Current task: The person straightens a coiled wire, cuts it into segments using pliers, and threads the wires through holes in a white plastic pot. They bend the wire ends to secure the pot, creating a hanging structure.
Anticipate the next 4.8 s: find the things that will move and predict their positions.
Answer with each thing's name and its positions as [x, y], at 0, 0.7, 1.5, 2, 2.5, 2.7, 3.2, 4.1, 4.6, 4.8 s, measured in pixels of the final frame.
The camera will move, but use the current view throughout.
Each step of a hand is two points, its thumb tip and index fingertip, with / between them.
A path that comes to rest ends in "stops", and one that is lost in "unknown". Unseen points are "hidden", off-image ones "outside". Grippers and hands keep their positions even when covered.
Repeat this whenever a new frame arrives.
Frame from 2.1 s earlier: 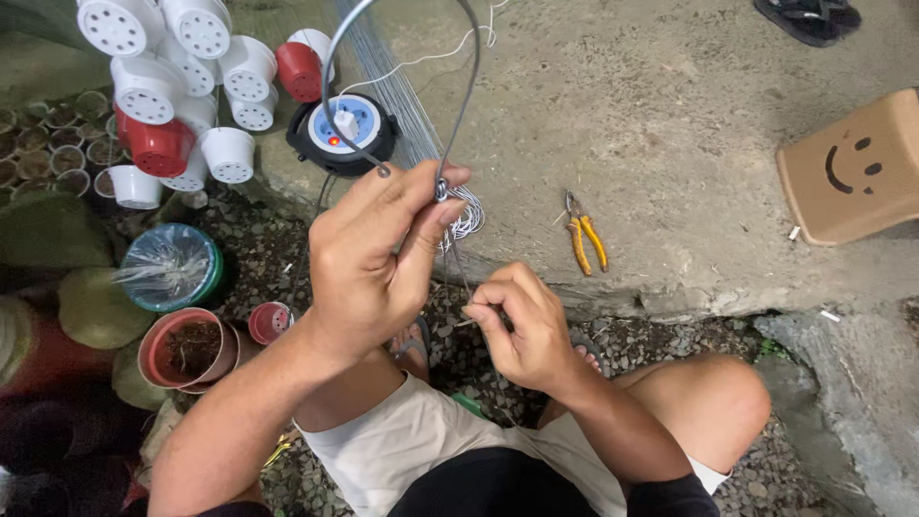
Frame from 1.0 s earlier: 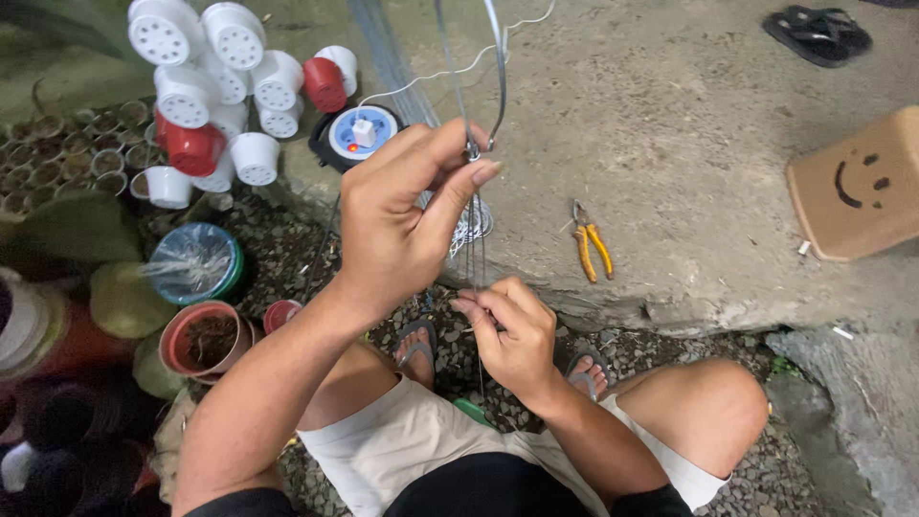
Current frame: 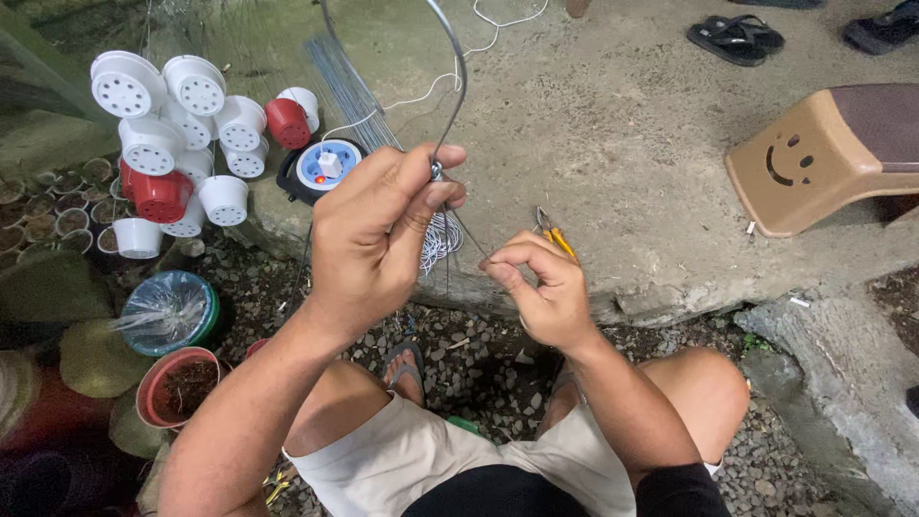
three-strand wire pot hanger with hook: [447, 208] [528, 220] [502, 233] [516, 215] [519, 228] [517, 241] [509, 279] [511, 287] stops
yellow-handled pliers: [554, 237] [554, 237] [554, 237] [554, 237] [550, 235] [559, 240] [579, 352] [556, 382] stops
left hand: [441, 187]/[447, 151] [524, 240]/[530, 177] [518, 271]/[480, 235] [502, 268]/[519, 277] [512, 306]/[520, 304] [510, 322]/[517, 319] [499, 347]/[512, 349] [503, 348]/[514, 350] stops
right hand: [494, 266]/[494, 266] [533, 309]/[524, 308] [517, 207]/[514, 210] [528, 178]/[526, 181] [538, 259]/[561, 232] [552, 253]/[556, 233] [586, 389]/[582, 378] [575, 408]/[562, 397] stops

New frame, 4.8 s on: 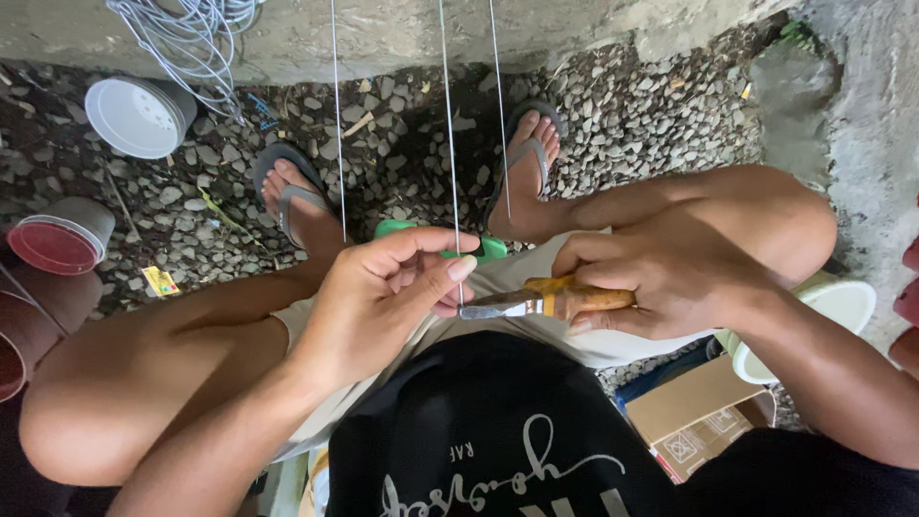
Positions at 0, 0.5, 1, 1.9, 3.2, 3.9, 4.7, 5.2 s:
three-strand wire pot hanger with hook: [447, 86] [446, 88] [443, 86] [452, 92] outside outside outside outside
yellow-handled pliers: [550, 299] [547, 302] [545, 305] [546, 298] outside outside stops
left hand: [460, 271]/[474, 248] [459, 275]/[474, 252] [460, 277]/[470, 248] [464, 305]/[477, 269] [457, 257]/[455, 202] [458, 265]/[457, 221] [342, 188]/[320, 160] [417, 241]/[434, 213]
right hand: [574, 332]/[563, 310] [574, 337]/[554, 306] [559, 336]/[557, 316] [592, 295]/[598, 285] outside [381, 124]/[321, 153] [409, 168]/[389, 172] [493, 23]/[546, 4]

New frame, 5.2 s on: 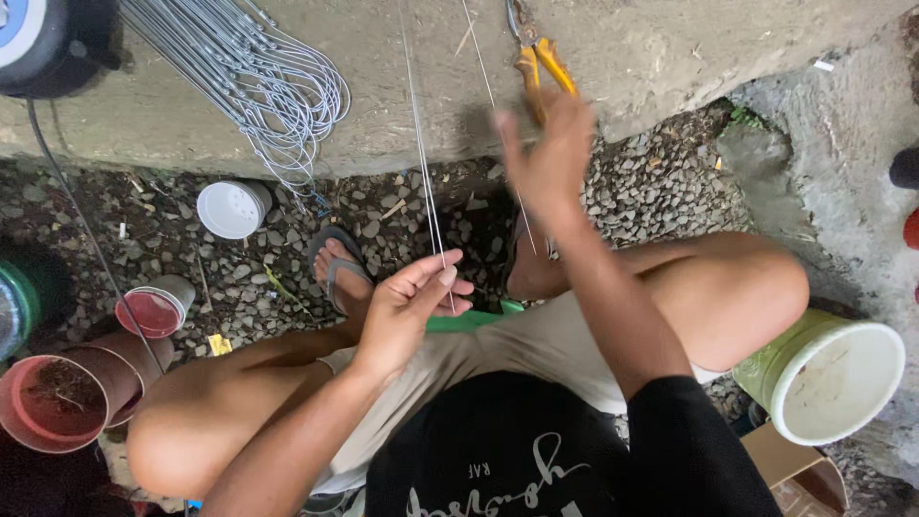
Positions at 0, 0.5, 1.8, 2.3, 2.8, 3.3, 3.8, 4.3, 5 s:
three-strand wire pot hanger with hook: [419, 101] [429, 136] [439, 158] [440, 157] [443, 158] [444, 150] [433, 135] [433, 89] [429, 78]
yellow-handled pliers: [537, 57] [561, 71] [537, 297] [540, 302] [533, 308] [539, 301] [537, 288] [587, 63] [577, 53]
left hand: [444, 275]/[458, 257] [455, 278]/[469, 261] [464, 291]/[476, 274] [465, 289]/[477, 274] [464, 287]/[476, 282] [471, 297]/[482, 289] [467, 293]/[482, 286] [476, 307]/[479, 274] [465, 298]/[470, 271]
right hand: [492, 116]/[529, 102] [549, 89]/[572, 80] [560, 324]/[561, 306] [556, 335]/[556, 303] [553, 325]/[550, 291] [564, 289]/[561, 261] [564, 264]/[544, 232] [565, 90]/[610, 47] [458, 204]/[430, 204]

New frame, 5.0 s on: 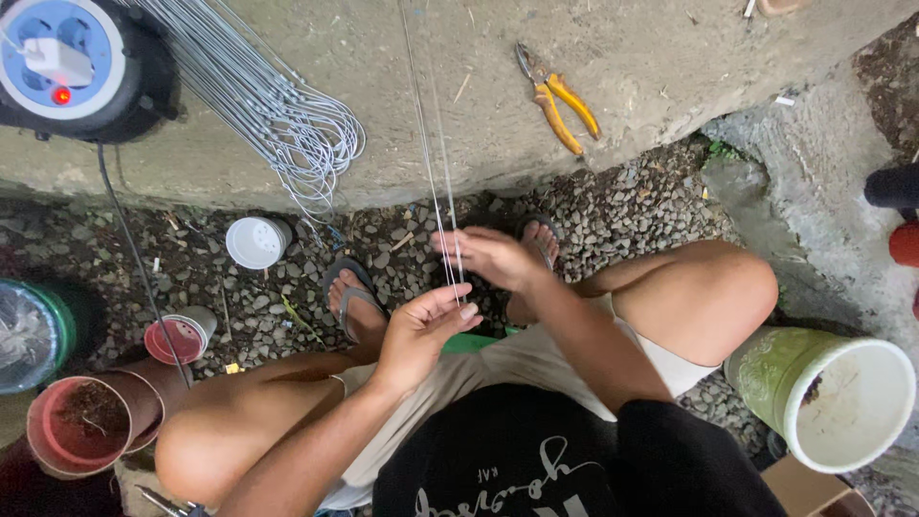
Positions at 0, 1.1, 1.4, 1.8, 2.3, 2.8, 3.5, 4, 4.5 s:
three-strand wire pot hanger with hook: [429, 122] [451, 133] [449, 136] [450, 160] [453, 178] stops
yellow-handled pliers: [553, 96] [553, 96] [553, 96] [556, 102] [560, 308] [534, 318] [531, 315] [527, 310] [523, 313]
left hand: [465, 313]/[469, 289] [430, 275]/[439, 257] [462, 291]/[473, 274] [459, 293]/[472, 280] [465, 304]/[477, 298] [463, 307]/[474, 295] [465, 306]/[474, 295] [463, 302]/[472, 295] [463, 307]/[472, 305]
right hand: [457, 229]/[433, 230] [442, 221]/[438, 233] [486, 175]/[506, 169] [544, 112]/[578, 77] [588, 338]/[570, 324] [558, 352]/[546, 329] [552, 350]/[541, 332] [534, 344]/[519, 309] [550, 323]/[542, 285]

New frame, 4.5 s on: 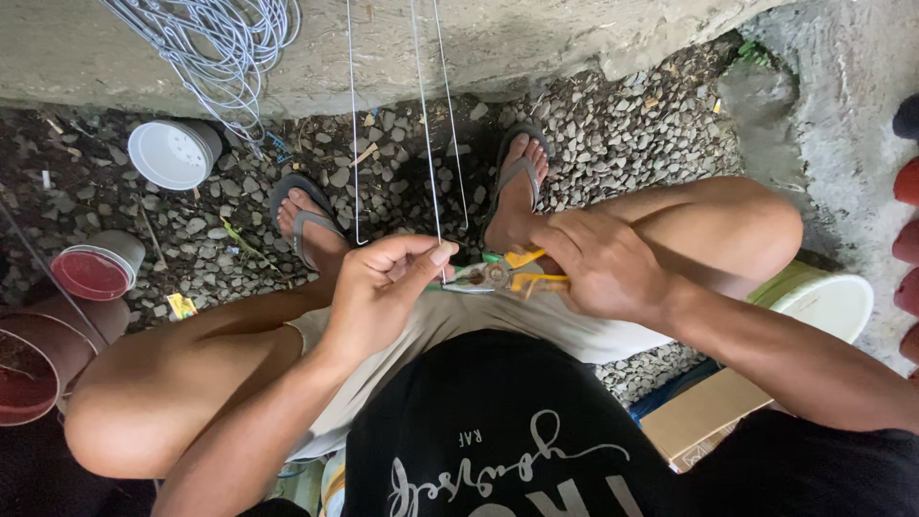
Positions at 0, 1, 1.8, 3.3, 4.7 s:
three-strand wire pot hanger with hook: [422, 86] [426, 85] [426, 57] outside outside
yellow-handled pliers: [514, 271] [522, 256] outside [585, 21] [585, 21]
small white plastic pot: [172, 155] [172, 155] [172, 155] [172, 155] [53, 114]
left hand: [441, 257]/[451, 252] [449, 268]/[455, 248] [456, 261]/[458, 231] [103, 125]/[92, 135] [33, 134]/[45, 87]
right hand: [542, 276]/[537, 233] [545, 205]/[534, 195] outside [453, 168]/[449, 173] [431, 174]/[426, 178]

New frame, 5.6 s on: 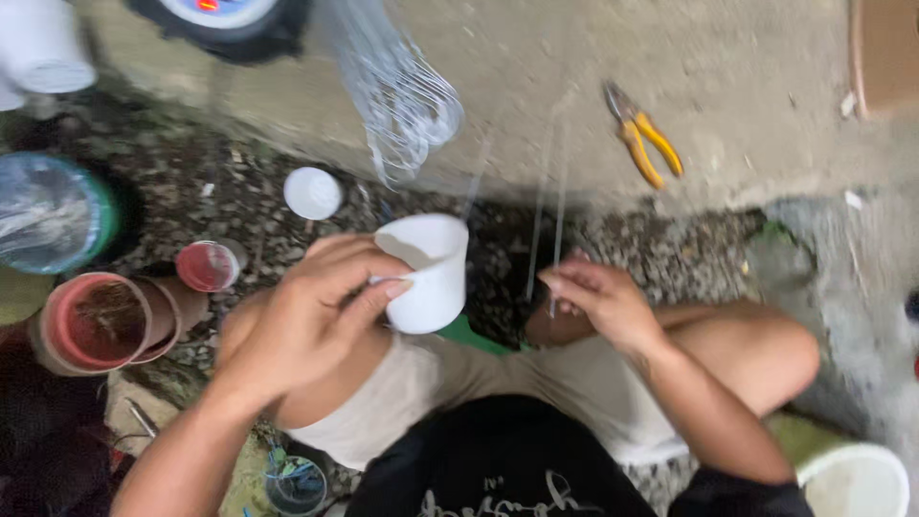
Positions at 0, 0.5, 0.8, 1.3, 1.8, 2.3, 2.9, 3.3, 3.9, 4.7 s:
three-strand wire pot hanger with hook: [543, 158] [559, 195] [555, 204] [552, 206] [546, 211] [538, 210] [545, 210] [542, 211] [540, 211] [533, 219]
small white plastic pot: [425, 273] [524, 353] [530, 357] [529, 351] [518, 354] [513, 360] [512, 361] [513, 363] [512, 362] [503, 387]
left hand: [395, 291]/[398, 282] [517, 335]/[517, 333] [525, 341]/[524, 340] [526, 347]/[530, 343] [538, 381]/[523, 347] [535, 382]/[520, 354] [538, 375]/[512, 351] [540, 372]/[515, 349] [533, 373]/[516, 350] [516, 388]/[503, 363]
right hand: [554, 283]/[545, 278] [549, 317]/[545, 303] [544, 329]/[543, 312] [543, 334]/[544, 316] [537, 337]/[536, 318] [528, 343]/[530, 326] [530, 355]/[535, 347] [530, 358]/[536, 352] [525, 356]/[534, 350] [513, 367]/[522, 358]

